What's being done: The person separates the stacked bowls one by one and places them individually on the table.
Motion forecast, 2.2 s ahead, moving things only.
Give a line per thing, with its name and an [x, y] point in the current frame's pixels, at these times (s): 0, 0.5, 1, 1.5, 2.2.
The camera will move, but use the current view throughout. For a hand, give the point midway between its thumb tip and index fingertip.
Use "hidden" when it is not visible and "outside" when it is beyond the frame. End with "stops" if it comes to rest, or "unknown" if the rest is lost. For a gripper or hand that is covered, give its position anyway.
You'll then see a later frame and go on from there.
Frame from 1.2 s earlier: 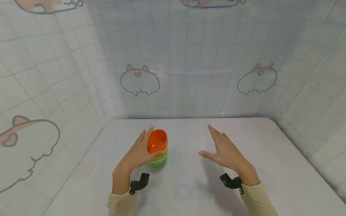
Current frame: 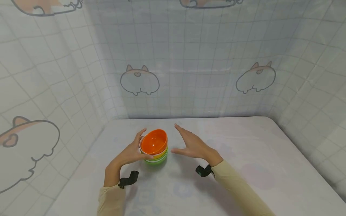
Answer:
orange bowl: [154, 142] [154, 142] [154, 141] [154, 141] [157, 136]
right hand: [168, 138] [155, 138] [153, 141] [152, 143] [155, 137]

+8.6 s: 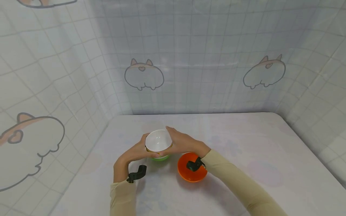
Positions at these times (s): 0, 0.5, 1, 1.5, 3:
white bowl: [158, 141] [158, 141] [158, 141] [158, 141] [175, 133]
right hand: [157, 141] [156, 141] [156, 144] [156, 143] [172, 133]

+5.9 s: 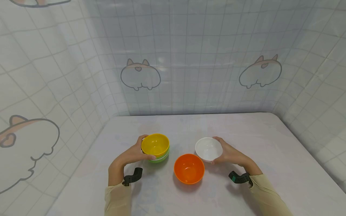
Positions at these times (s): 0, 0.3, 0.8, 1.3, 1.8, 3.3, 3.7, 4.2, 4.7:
white bowl: [209, 149] [209, 147] [211, 143] stops
right hand: [208, 150] [209, 149] [210, 145] [210, 144] [208, 138] [171, 134] [160, 136] [153, 139] [153, 139]

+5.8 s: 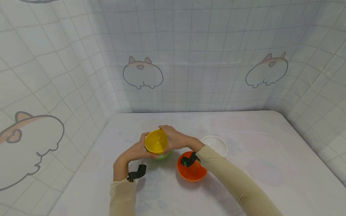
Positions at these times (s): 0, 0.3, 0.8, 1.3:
yellow bowl: [156, 141] [156, 141] [160, 138] [168, 139]
right hand: [154, 141] [154, 140] [158, 137] [166, 140]

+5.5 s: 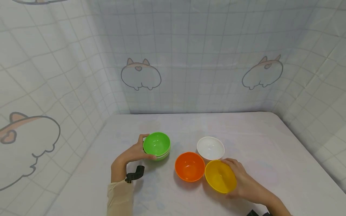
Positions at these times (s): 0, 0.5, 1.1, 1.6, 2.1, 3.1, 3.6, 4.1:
right hand: [217, 180] [217, 181] [216, 181] [214, 174] [213, 168] [191, 147] [180, 142] [169, 140]

